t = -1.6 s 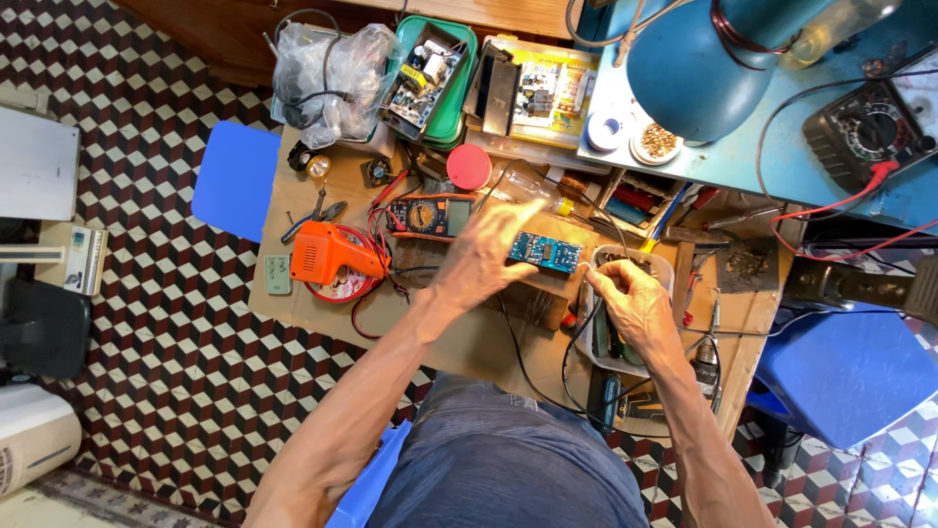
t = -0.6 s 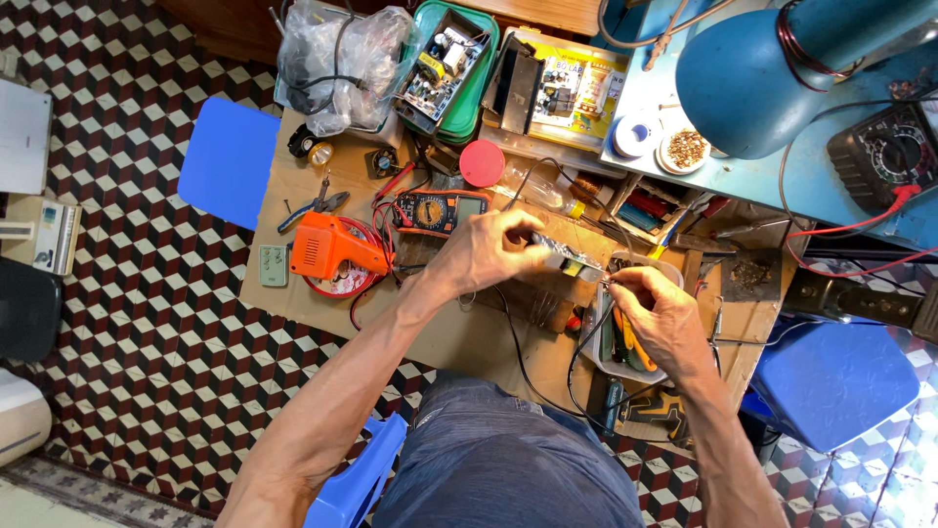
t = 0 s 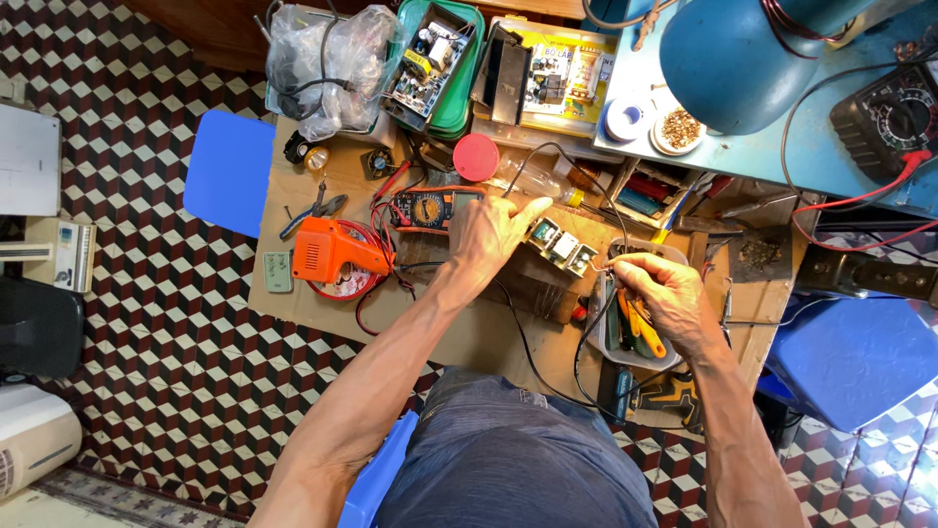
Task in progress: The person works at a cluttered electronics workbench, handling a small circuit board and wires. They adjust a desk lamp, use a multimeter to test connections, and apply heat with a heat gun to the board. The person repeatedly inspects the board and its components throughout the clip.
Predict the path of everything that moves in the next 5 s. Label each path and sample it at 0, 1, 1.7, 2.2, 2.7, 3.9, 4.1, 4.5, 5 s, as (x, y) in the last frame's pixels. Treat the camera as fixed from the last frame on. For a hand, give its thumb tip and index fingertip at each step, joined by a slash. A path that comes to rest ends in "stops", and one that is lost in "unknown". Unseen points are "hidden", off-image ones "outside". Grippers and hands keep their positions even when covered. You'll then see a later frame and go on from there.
small blue circuit board with attached lead: (560, 246) (583, 200) (620, 126) (606, 130) (603, 134) (592, 144) stops
left hand: (544, 203)/(513, 228) (574, 193)/(555, 172) (610, 119)/(589, 103) (597, 116)/(561, 105) (593, 116)/(554, 113) (590, 122)/(541, 129) (588, 123)/(546, 130) (575, 126)/(542, 130) (573, 126)/(549, 126)
right hand: (622, 268)/(610, 265) (652, 237)/(635, 231) (661, 187)/(655, 174) (652, 177)/(641, 166) (646, 176)/(634, 165) (642, 175)/(628, 166) (639, 176)/(625, 167) (633, 177)/(622, 166) (632, 178)/(617, 169)

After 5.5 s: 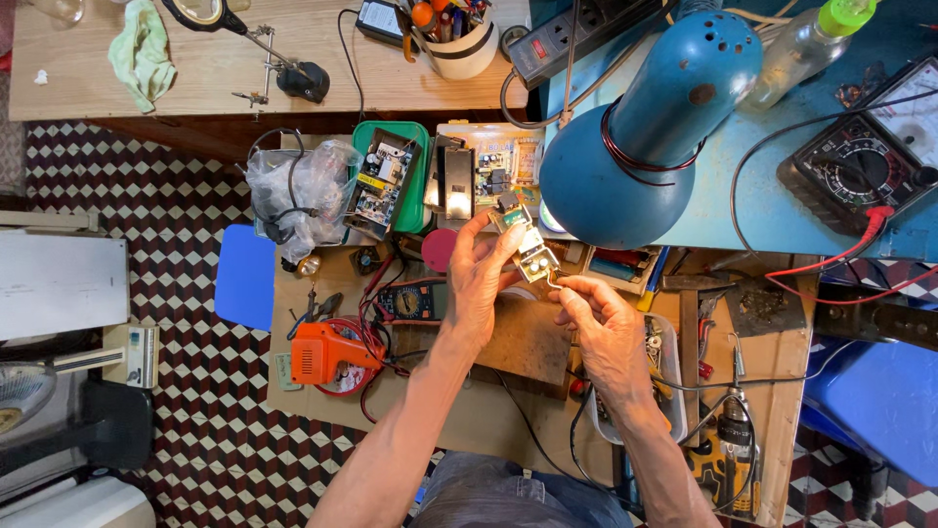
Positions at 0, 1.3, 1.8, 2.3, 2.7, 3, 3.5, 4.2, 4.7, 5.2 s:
small blue circuit board with attached lead: (528, 242) (526, 250) (515, 260) (518, 263) (521, 263) (523, 263) (530, 263) stops
left hand: (512, 235)/(493, 212) (510, 240)/(500, 223) (493, 257)/(489, 245) (498, 262)/(489, 249) (498, 265)/(496, 253) (510, 273)/(499, 253) (520, 281)/(512, 243) (526, 282)/(532, 244) (528, 280)/(531, 250) (520, 286)/(529, 251)
right hand: (565, 293)/(556, 283) (562, 300)/(554, 291) (540, 302)/(563, 261) (539, 302)/(552, 258) (538, 304)/(555, 259) (541, 305)/(558, 261) (554, 298)/(558, 271) (551, 306)/(561, 273) (547, 309)/(560, 274) (541, 312)/(561, 274)

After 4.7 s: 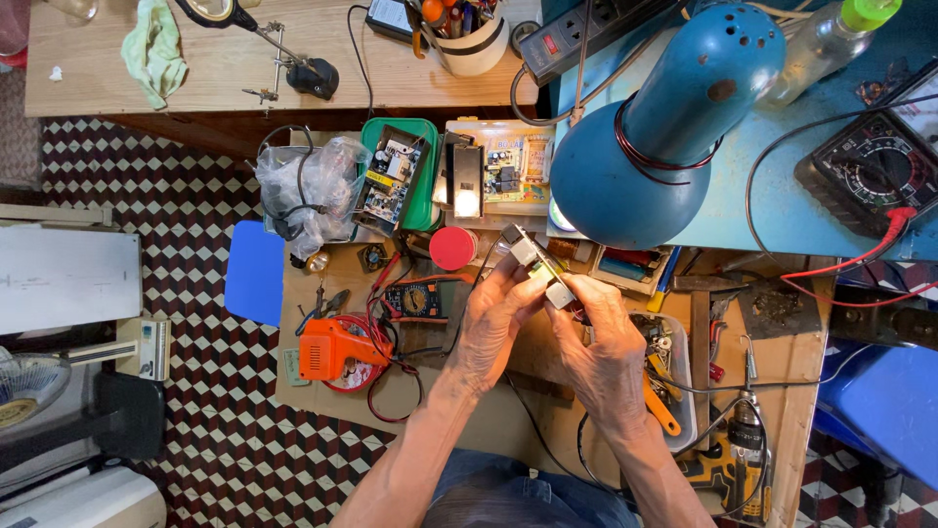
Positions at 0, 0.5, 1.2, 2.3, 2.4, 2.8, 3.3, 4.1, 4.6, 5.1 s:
small blue circuit board with attached lead: (539, 267) (538, 261) (537, 265) (553, 247) (553, 246) (551, 243) (541, 238) (550, 233) (549, 238) (552, 245)
left hand: (534, 279)/(537, 249) (525, 284)/(536, 250) (533, 281)/(542, 251) (569, 272)/(560, 230) (567, 267)/(562, 231) (566, 265)/(558, 232) (552, 255)/(544, 225) (555, 267)/(546, 220) (555, 268)/(551, 232) (542, 258)/(546, 253)
right hand: (553, 308)/(567, 273) (547, 312)/(568, 273) (546, 316)/(574, 268) (564, 297)/(592, 253) (562, 293)/(591, 250) (562, 291)/(590, 248) (574, 287)/(579, 271) (585, 280)/(588, 269) (596, 281)/(592, 268) (585, 271)/(584, 259)

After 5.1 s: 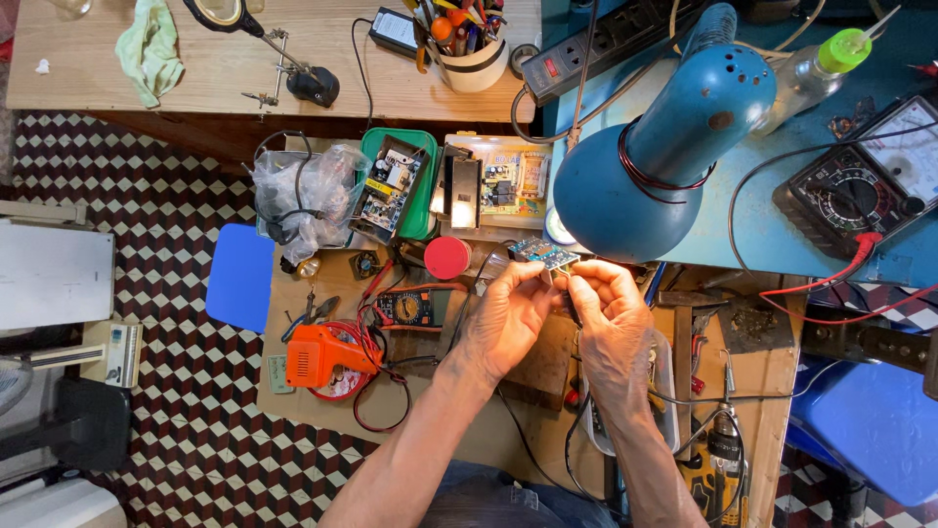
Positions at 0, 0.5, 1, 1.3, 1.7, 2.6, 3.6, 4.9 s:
small blue circuit board with attached lead: (544, 255) (543, 257) (528, 239) (530, 238) (531, 242) (529, 246) stops
left hand: (533, 267)/(537, 263) (524, 261)/(534, 257) (533, 272)/(526, 224) (536, 275)/(527, 220) (535, 276)/(530, 226) (536, 272)/(528, 230) stops
right hand: (575, 280)/(574, 269) (563, 280)/(564, 267) (563, 283)/(567, 272) (564, 282)/(567, 274) (563, 286)/(563, 277) (558, 292)/(557, 283) (562, 289)/(556, 283) (571, 283)/(556, 283)

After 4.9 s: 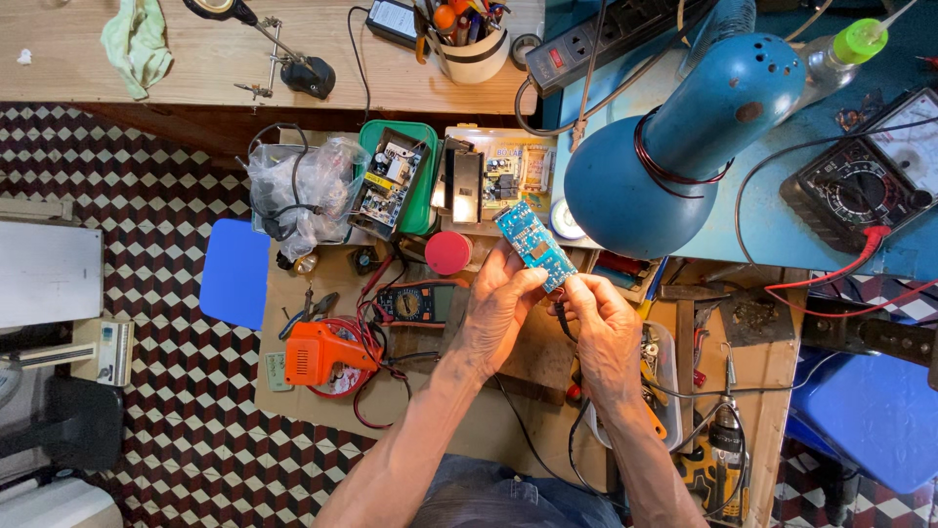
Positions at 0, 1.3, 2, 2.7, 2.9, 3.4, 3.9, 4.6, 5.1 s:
small blue circuit board with attached lead: (535, 246) (537, 251) (534, 257) (535, 255) (538, 253) (558, 246) (556, 241) (553, 246) (547, 251)
left hand: (539, 273)/(533, 230) (536, 270)/(540, 240) (533, 265)/(536, 241) (529, 263)/(537, 243) (528, 262)/(539, 238) (540, 256)/(550, 221) (539, 253)/(559, 229) (528, 261)/(550, 236) (527, 256)/(550, 242)
right hand: (575, 281)/(559, 280) (573, 283)/(559, 290) (564, 290)/(554, 300) (572, 286)/(563, 268) (569, 290)/(570, 267) (565, 292)/(587, 266) (561, 290)/(580, 263) (548, 302)/(568, 272) (545, 302)/(569, 271)

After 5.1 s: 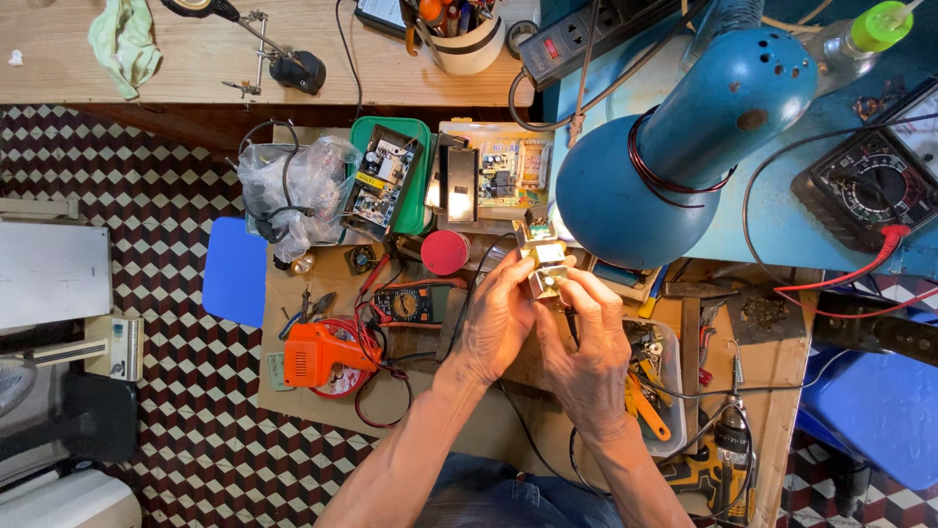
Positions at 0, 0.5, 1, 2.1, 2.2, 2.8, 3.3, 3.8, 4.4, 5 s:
small blue circuit board with attached lead: (544, 254) (543, 254) (540, 254) (541, 255) (540, 255) (533, 274) (528, 291) (528, 292) (524, 323) (526, 344)
left hand: (523, 258)/(547, 243) (521, 258)/(548, 241) (522, 256)/(545, 239) (523, 261)/(545, 241) (523, 261)/(544, 242) (502, 270)/(508, 258) (493, 287)/(508, 283) (493, 293)/(506, 287) (503, 344)/(518, 310) (521, 337)/(536, 318)
right hand: (541, 307)/(565, 277) (551, 299)/(573, 281) (550, 298)/(569, 279) (544, 301)/(562, 268) (544, 301)/(562, 268) (571, 291)/(567, 276) (578, 298)/(559, 287) (583, 296)/(567, 283) (574, 305)/(563, 287) (568, 316)/(555, 302)

